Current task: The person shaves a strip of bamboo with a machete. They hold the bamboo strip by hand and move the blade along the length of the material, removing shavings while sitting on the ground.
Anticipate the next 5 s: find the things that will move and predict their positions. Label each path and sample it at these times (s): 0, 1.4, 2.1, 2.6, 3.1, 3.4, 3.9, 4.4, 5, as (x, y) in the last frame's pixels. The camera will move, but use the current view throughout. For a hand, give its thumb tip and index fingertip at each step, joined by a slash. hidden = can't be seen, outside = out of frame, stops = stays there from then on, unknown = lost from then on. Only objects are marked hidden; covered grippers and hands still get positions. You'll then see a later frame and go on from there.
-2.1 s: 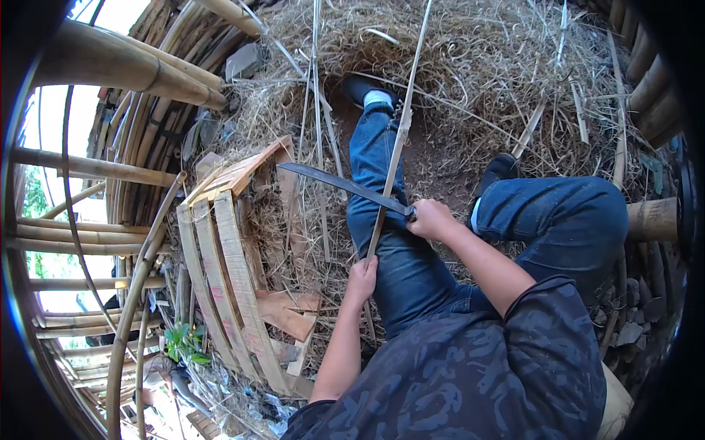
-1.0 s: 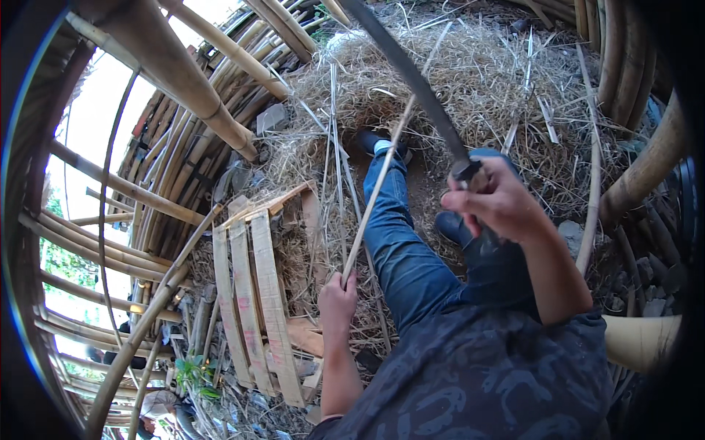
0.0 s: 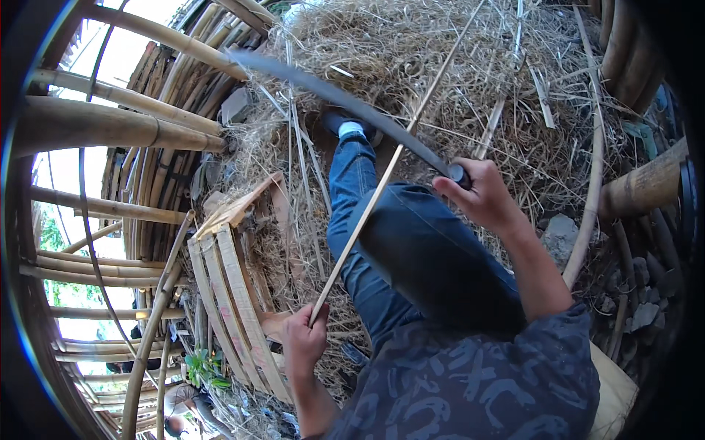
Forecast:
long steel machete: (369, 114) (344, 195) (335, 201) (337, 180) (341, 168) (429, 137) (356, 156) (376, 144) (373, 134)
long pale bamboo strip: (390, 167) (430, 164) (429, 162) (422, 170) (416, 172) (417, 173) (423, 166) (428, 163) (402, 167)
left hand: (324, 306)/(319, 317) (396, 267)/(381, 282) (395, 278)/(382, 287) (394, 276)/(383, 287) (395, 270)/(383, 283) stops
right hand: (434, 185)/(452, 189) (429, 246)/(438, 229) (421, 236)/(437, 218) (419, 228)/(436, 216) (418, 215)/(442, 205) (441, 162)/(459, 174) (434, 198)/(451, 189) (439, 203)/(454, 205) (437, 162)/(451, 148)

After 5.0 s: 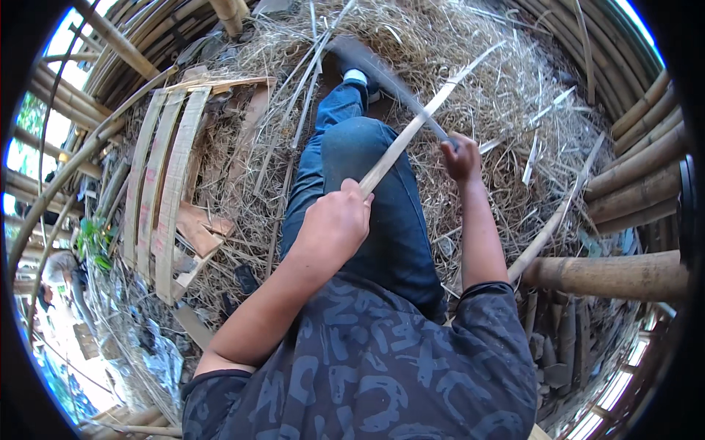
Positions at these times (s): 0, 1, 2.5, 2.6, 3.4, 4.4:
long steel machete: (399, 90) (374, 85) (428, 85) (428, 87) (426, 19) (432, 2)
long pale bamboo strip: (424, 117) (430, 117) (416, 127) (414, 128) (403, 84) (409, 24)
left hand: (366, 199)/(348, 203) (379, 193)/(365, 203) (383, 193)/(371, 205) (386, 194)/(372, 205) (123, 390)/outside (341, 116)/(334, 134)
right hand: (437, 141)/(447, 143) (424, 150)/(442, 158) (408, 128)/(414, 138) (408, 126)/(414, 136) (390, 72)/(405, 81) (374, 46)/(381, 53)

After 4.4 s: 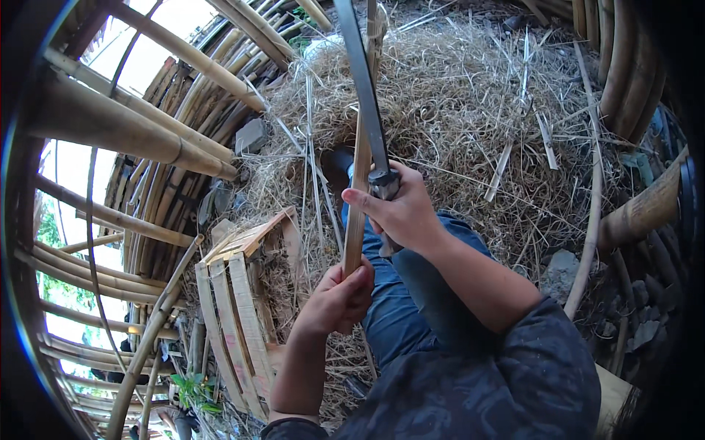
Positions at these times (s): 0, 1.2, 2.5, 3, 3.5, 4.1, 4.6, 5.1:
long steel machete: (367, 99) (382, 206) (406, 157) (405, 143) (408, 135) (405, 193) (415, 185) (418, 181)
long pale bamboo strip: (363, 137) (458, 192) (445, 184) (445, 180) (452, 174) (461, 165) (462, 151) (460, 145)
left hand: (361, 264)/(365, 280) (410, 292)/(402, 297) (415, 292)/(405, 299) stops
right hand: (349, 190)/(359, 185) (464, 225)/(496, 213) (472, 194)/(505, 192) (472, 188)/(503, 185) (480, 178)/(511, 177) (482, 187)/(513, 171) (488, 175)/(514, 152) (490, 169)/(515, 144)

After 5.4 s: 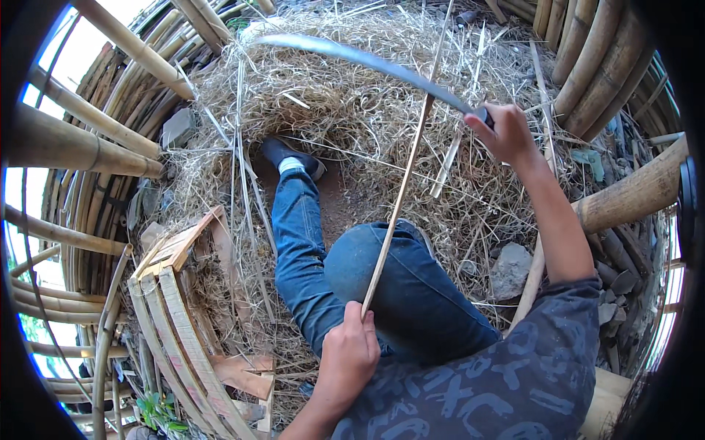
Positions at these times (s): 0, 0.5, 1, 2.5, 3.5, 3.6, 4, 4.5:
long steel machete: (380, 65) (346, 116) (316, 221) (336, 299) (315, 306) (315, 282) (308, 265) (321, 289)
long pale bamboo strip: (414, 152) (398, 172) (377, 183) (381, 201) (368, 218) (366, 216) (366, 212) (373, 219)
left hand: (370, 313)/(362, 320) (374, 309)/(367, 314) (362, 308)/(361, 308) (356, 337)/(363, 352) (361, 344)/(373, 375) (362, 346)/(372, 376) (369, 350)/(377, 379) (365, 357)/(369, 385)
right hand: (466, 116)/(484, 127) (441, 166)/(460, 163) (412, 221)/(439, 194) (381, 294)/(416, 247) (394, 289)/(430, 244) (395, 262)/(433, 221) (390, 265)/(429, 224) (389, 264)/(426, 215)

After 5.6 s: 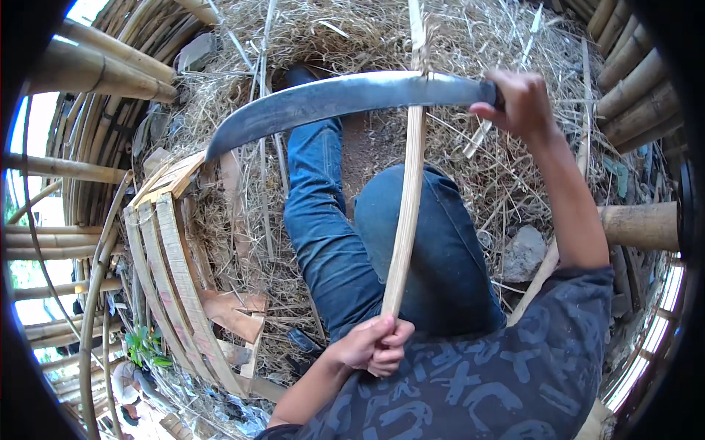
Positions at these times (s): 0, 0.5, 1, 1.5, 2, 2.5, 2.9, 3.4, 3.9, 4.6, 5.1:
long steel machete: (363, 92) (379, 228) (348, 113) (375, 258) (337, 98) (336, 83) (371, 194) (341, 80) (340, 193) (342, 42) (356, 74)
long pale bamboo strip: (414, 154) (410, 156) (403, 157) (396, 154) (381, 150) (391, 150) (395, 149) (396, 151) (393, 143) (396, 148) (390, 149)
right hand: (466, 114)/(497, 95) (457, 164)/(479, 118) (466, 147)/(498, 123) (447, 236)/(483, 196) (448, 123)/(482, 103) (445, 153)/(470, 158) (452, 163)/(478, 120) (450, 118)/(479, 118) (434, 200)/(466, 162) (460, 112)/(485, 137) (453, 101)/(483, 95)

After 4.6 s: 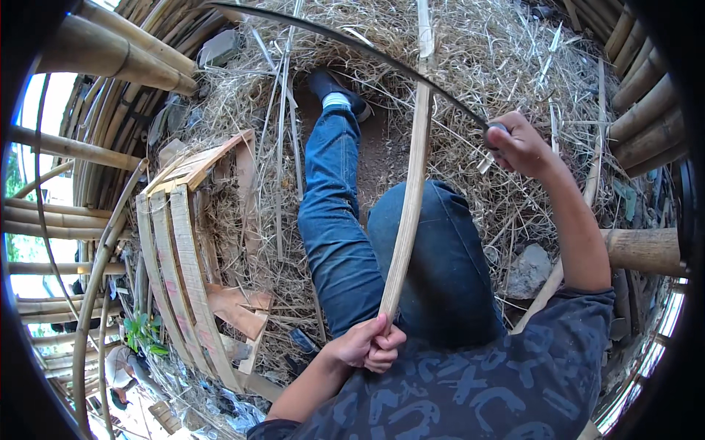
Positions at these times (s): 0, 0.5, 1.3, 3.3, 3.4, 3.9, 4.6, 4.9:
long steel machete: (374, 52) (384, 84) (395, 92) (180, 191) (174, 189) (226, 137) (222, 118) (209, 144)
long pale bamboo strip: (418, 159) (412, 160) (415, 158) (144, 186) (141, 187) (100, 174) (111, 189) (121, 167)
left hand: (379, 308)/(372, 343) (390, 315)/(380, 350) (377, 307)/(357, 316) unknown
right hand: (482, 131)/(503, 157) (475, 118)/(503, 115) (490, 161)/(520, 156) (253, 234)/(280, 249) (258, 230)/(285, 246) (291, 201)/(333, 171) (351, 172)/(334, 120) (328, 188)/(301, 136)

